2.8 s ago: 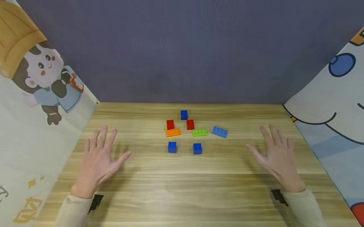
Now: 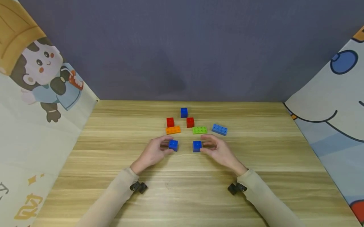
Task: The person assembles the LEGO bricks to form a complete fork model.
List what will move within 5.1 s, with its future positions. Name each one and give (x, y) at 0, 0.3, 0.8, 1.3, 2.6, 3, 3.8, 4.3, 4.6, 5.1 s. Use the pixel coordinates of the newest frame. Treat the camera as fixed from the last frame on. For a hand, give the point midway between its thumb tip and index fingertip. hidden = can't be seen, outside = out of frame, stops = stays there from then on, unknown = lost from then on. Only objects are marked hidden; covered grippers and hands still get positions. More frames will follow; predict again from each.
dark blue square LEGO brick: (173, 146) (175, 147) (180, 148) (182, 150) (184, 150) (184, 150) (185, 152) stops
dark blue square LEGO brick: (197, 146) (197, 146) (198, 146) (198, 144) (194, 143) (190, 143) (185, 145) stops
left hand: (174, 146) (176, 147) (180, 150) (183, 151) stops
right hand: (203, 144) (200, 146) (200, 146) (201, 145) (196, 143) (193, 143) (188, 145) stops

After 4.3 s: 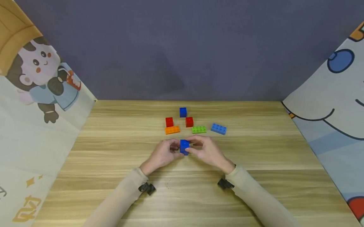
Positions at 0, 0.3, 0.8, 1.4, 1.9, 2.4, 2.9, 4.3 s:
dark blue square LEGO brick: (185, 153) (185, 153) (185, 153) (185, 153) (184, 153) (184, 154) (179, 151) (163, 145)
dark blue square LEGO brick: (185, 146) (185, 146) (184, 145) (184, 146) (184, 145) (184, 145) (179, 144) (161, 138)
left hand: (184, 151) (184, 152) (184, 152) (184, 152) (184, 148) (184, 148) (179, 146) (160, 135)
right hand: (186, 146) (186, 146) (186, 146) (186, 147) (187, 147) (187, 147) (190, 147) (198, 145)

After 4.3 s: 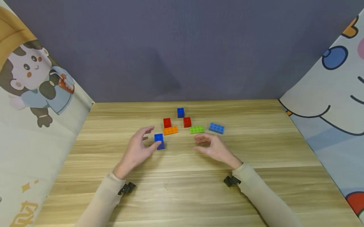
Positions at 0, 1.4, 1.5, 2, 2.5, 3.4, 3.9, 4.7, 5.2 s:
dark blue square LEGO brick: (161, 146) (156, 142) (155, 142) stops
dark blue square LEGO brick: (159, 139) (154, 135) stops
orange flat LEGO plate: (171, 131) (171, 131) (175, 129) (175, 133) (177, 137) (180, 148) stops
lime green flat LEGO plate: (197, 129) (197, 130) (197, 129) (197, 130) (197, 132) (196, 146) stops
left hand: (158, 136) (175, 133) (174, 134) (175, 135) (179, 138) (185, 149) (186, 150) (188, 150) unknown
right hand: (196, 145) (201, 129) (200, 129) (201, 130) (200, 134) (200, 148) stops

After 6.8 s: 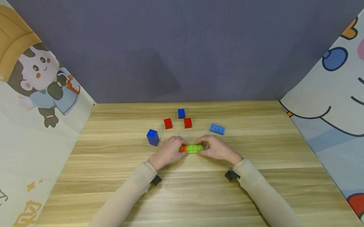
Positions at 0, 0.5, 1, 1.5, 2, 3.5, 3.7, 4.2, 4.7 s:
red square LEGO brick: (188, 123) (188, 123) (188, 123) (188, 123) (188, 123) (189, 124) (190, 125) (193, 130) (196, 136)
right hand: (198, 151) (198, 148) (196, 138) (197, 128) (194, 123) (191, 123) (193, 124) (195, 129) (199, 134)

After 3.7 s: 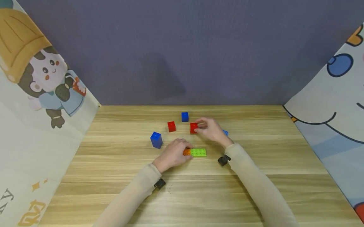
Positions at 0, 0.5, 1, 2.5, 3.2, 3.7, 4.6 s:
red square LEGO brick: (194, 128) (196, 134) (200, 139) (203, 149) stops
right hand: (196, 127) (199, 133) (203, 138) (205, 150) stops

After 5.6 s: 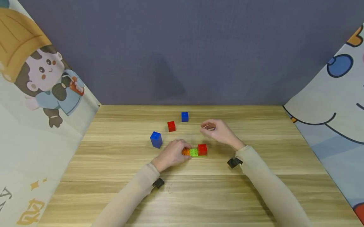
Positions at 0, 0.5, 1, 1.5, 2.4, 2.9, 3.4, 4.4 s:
dark blue square LEGO brick: (185, 117) (185, 117) (185, 117) (184, 117) (186, 117) (188, 122) (191, 131) (191, 142)
right hand: (202, 129) (192, 119) (189, 116) (187, 115) (189, 116) (192, 121) (195, 131) (194, 142)

